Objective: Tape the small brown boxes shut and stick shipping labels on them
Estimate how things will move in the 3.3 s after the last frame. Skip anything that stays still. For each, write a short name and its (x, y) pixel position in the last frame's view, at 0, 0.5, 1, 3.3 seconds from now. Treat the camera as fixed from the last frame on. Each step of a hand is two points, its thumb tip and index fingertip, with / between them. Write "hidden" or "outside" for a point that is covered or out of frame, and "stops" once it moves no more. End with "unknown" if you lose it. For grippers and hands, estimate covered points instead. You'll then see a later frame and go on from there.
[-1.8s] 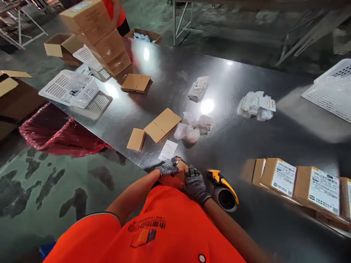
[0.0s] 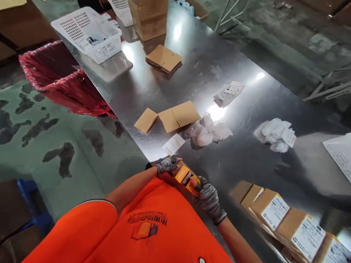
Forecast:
small brown cardboard box: (177, 167) (176, 168) (181, 172) (184, 173)
yellow and black tape dispenser: (188, 180) (188, 179) (194, 184) (206, 185)
left hand: (183, 169)/(182, 161) (188, 167)/(182, 173) (179, 165)/(178, 163) (188, 168)/(179, 176)
right hand: (191, 193)/(188, 180) (192, 188)/(188, 178) (198, 190)/(195, 180) (208, 192)/(206, 182)

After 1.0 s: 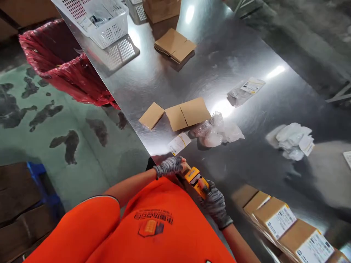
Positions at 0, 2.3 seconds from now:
yellow and black tape dispenser: (197, 184) (210, 188)
left hand: (184, 165)/(182, 163) (193, 170)/(183, 176)
right hand: (202, 191)/(198, 180) (212, 195)/(210, 184)

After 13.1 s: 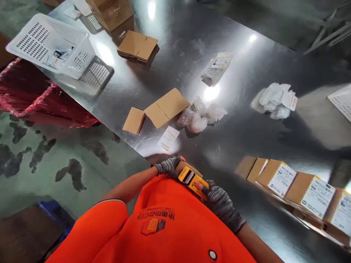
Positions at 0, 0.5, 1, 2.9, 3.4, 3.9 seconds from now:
small brown cardboard box: (180, 169) (183, 171) (187, 176) hidden hidden (155, 156)
yellow and black tape dispenser: (194, 182) (204, 190) (210, 196) hidden (171, 167) (169, 169)
left hand: (183, 180)/(185, 165) (173, 179)/(182, 159) (179, 181)/(186, 165) unknown
right hand: (201, 195)/(198, 189) (209, 198)/(204, 191) (221, 209)/(211, 198) unknown

